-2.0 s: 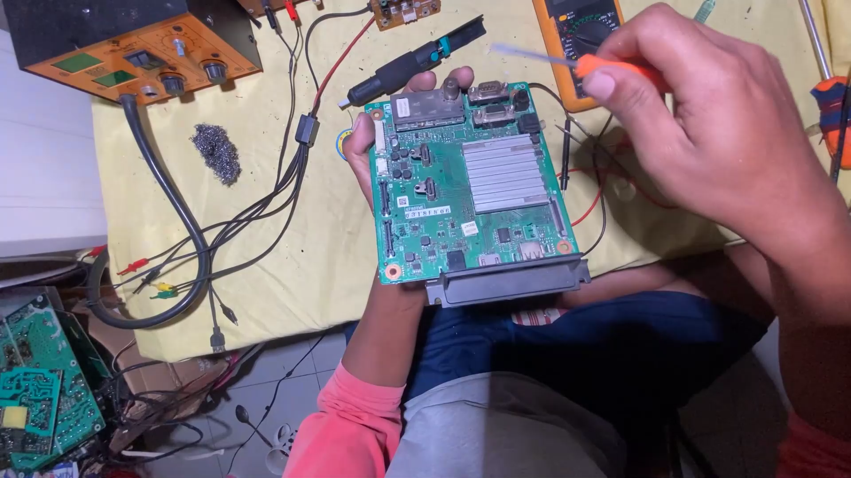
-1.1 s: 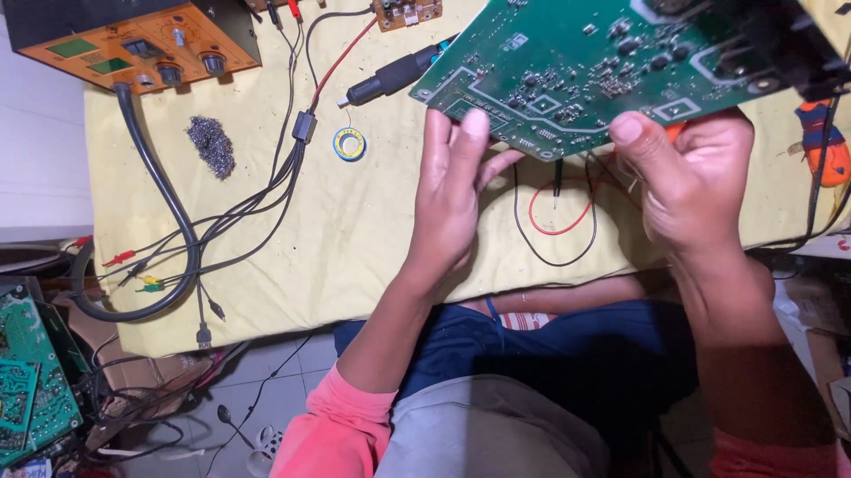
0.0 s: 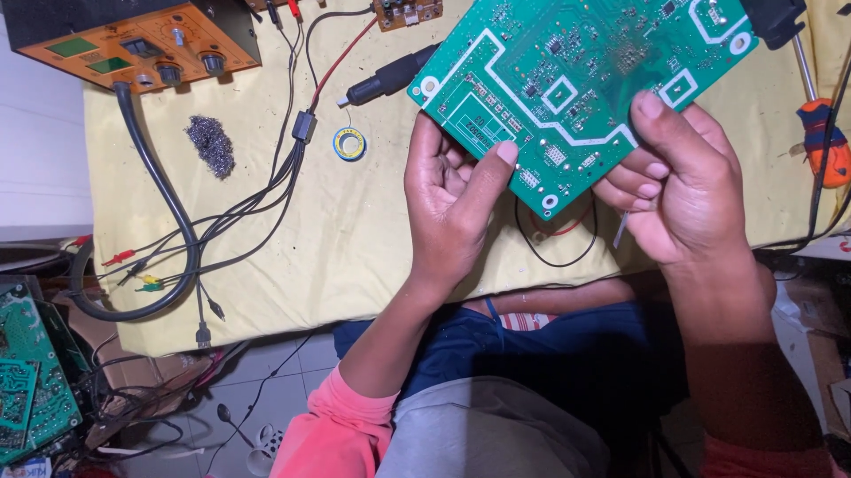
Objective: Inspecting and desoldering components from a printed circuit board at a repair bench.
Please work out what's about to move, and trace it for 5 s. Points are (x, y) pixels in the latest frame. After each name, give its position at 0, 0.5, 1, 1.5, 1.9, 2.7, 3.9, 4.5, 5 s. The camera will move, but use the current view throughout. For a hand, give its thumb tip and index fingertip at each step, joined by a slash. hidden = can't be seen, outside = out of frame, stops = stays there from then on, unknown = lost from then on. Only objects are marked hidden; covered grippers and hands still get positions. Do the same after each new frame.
green circuit board with silver heatsink: (592, 82) (590, 79) (587, 76) (584, 75) (588, 57) (465, 153) (450, 140) stops
small orange-handled screwdriver: (624, 220) (620, 218) (617, 218) (613, 214) (642, 130) (512, 128) (482, 125) (474, 122) (476, 119)
left hand: (508, 146)/(482, 103) (509, 134)/(476, 90) (493, 130)/(474, 94) (465, 116)/(467, 85) (407, 88)/(466, 82) (412, 98)/(438, 82) (405, 92)/(411, 72) (410, 107)/(407, 85) (422, 118)/(420, 96)
right hand: (639, 101)/(664, 141) (637, 104)/(658, 146) (632, 109)/(657, 158) (622, 118)/(656, 176) (591, 117)/(633, 111) (519, 128)/(525, 130) (490, 122)/(494, 131) (477, 114)/(491, 134) (477, 115)/(487, 142)

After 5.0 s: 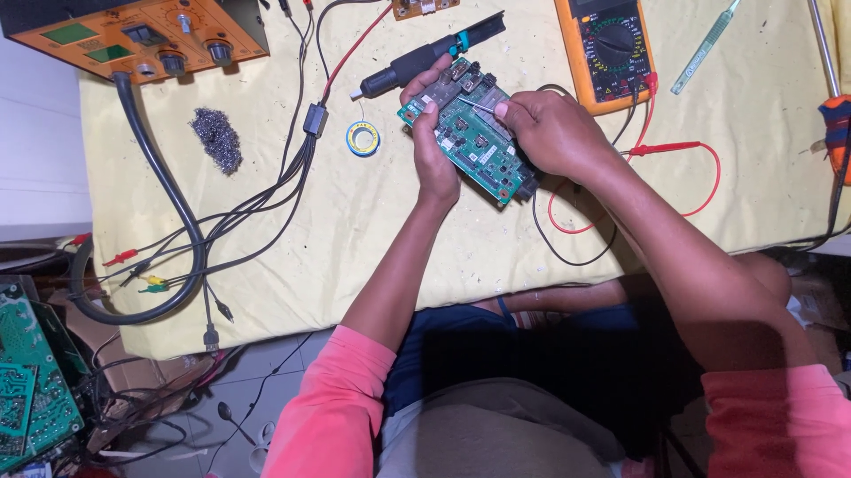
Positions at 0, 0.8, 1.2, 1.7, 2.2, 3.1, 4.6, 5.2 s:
small orange-handled screwdriver: (499, 112) (490, 120) (488, 120) (495, 113) (487, 119) stops
left hand: (442, 110)/(440, 86) (427, 101)/(431, 77) (428, 99)/(430, 74) (431, 105)/(448, 83) (424, 100)/(429, 74) (429, 101)/(452, 83) (419, 96)/(450, 76) (429, 99)/(434, 72)
right hand: (501, 107)/(509, 135) (492, 115)/(513, 120) (494, 115)/(509, 115) (494, 107)/(509, 139) (493, 115)/(508, 114) (494, 113)/(506, 112) (483, 120)/(499, 122) (490, 117)/(508, 126)

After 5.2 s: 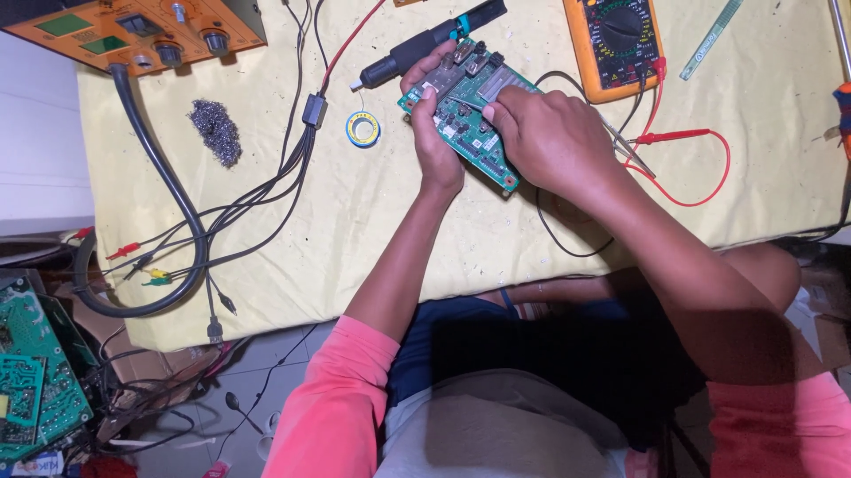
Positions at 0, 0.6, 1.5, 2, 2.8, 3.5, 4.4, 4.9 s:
green circuit board with silver heatsink: (467, 114) (552, 58) (622, 102) (612, 101) (595, 101) (587, 101) (589, 99) (593, 96)
small orange-handled screwdriver: (487, 110) (700, 66) (768, 61) (753, 58) (732, 61) (718, 70) (736, 92) (760, 87)
left hand: (430, 89)/(435, 61) (448, 63)/(443, 38) (510, 108)/(542, 94) (506, 115)/(514, 69) (515, 109)/(495, 72) (478, 96)/(490, 85) (496, 95)/(480, 67) (494, 100)/(470, 55)
right hand: (493, 107)/(511, 115) (625, 83)/(646, 91) (697, 93)/(698, 89) (688, 89)/(677, 76) (669, 100)/(665, 93) (658, 108)/(654, 105) (662, 114)/(678, 123) (667, 119)/(686, 112)

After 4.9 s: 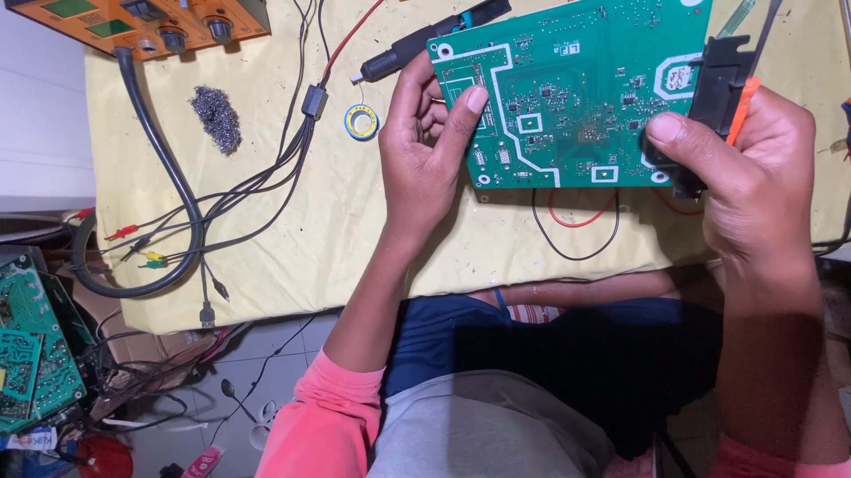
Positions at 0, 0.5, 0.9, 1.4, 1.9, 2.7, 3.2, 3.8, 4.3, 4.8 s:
green circuit board with silver heatsink: (578, 96) (588, 92) (595, 89) (472, 156) (472, 161) (464, 153) (461, 151) (454, 146) stops
small orange-handled screwdriver: (747, 93) (765, 92) (780, 94) (541, 231) (533, 134) (510, 133) (506, 134) (492, 131) (491, 131) (495, 125)
left hand: (478, 96)/(457, 50) (486, 108)/(461, 39) (494, 122)/(446, 23) (392, 94)/(424, 79) (405, 97)/(436, 78) (410, 106)/(427, 82) (414, 106)/(427, 82) (415, 112)/(422, 88) (397, 102)/(412, 72) (400, 96)/(424, 91)
right hand: (654, 122)/(674, 116) (665, 121)/(685, 110) (667, 125)/(691, 103) (515, 232)/(531, 199) (551, 143)/(545, 145) (522, 136)/(537, 145) (515, 138)/(528, 142) (497, 131)/(512, 138) (503, 128)/(507, 146) (500, 121)/(522, 123)

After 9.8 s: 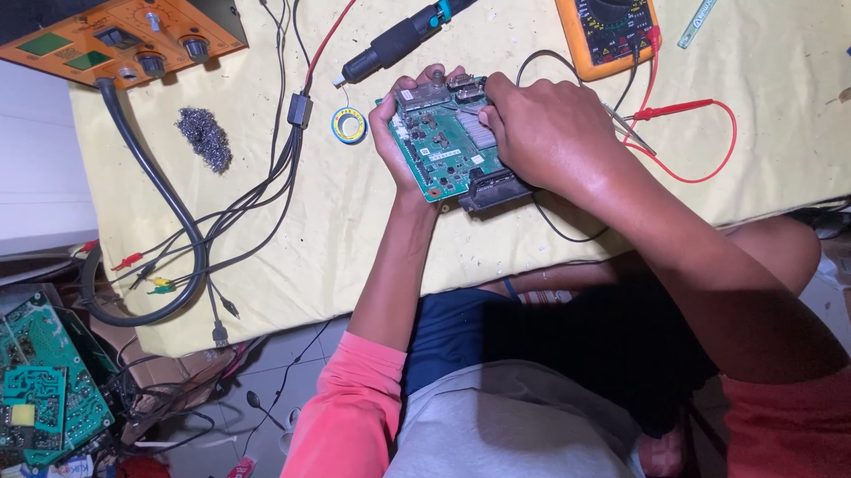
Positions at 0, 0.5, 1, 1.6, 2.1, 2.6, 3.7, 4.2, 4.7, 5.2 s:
right hand: (489, 112)/(508, 101) (495, 117)/(505, 110) (491, 112)/(502, 120) (493, 114)/(511, 121) (485, 116)/(506, 114) (486, 111)/(502, 121) (500, 116)/(513, 114) (500, 112)/(513, 111) (491, 103)/(510, 127) (491, 107)/(513, 113)

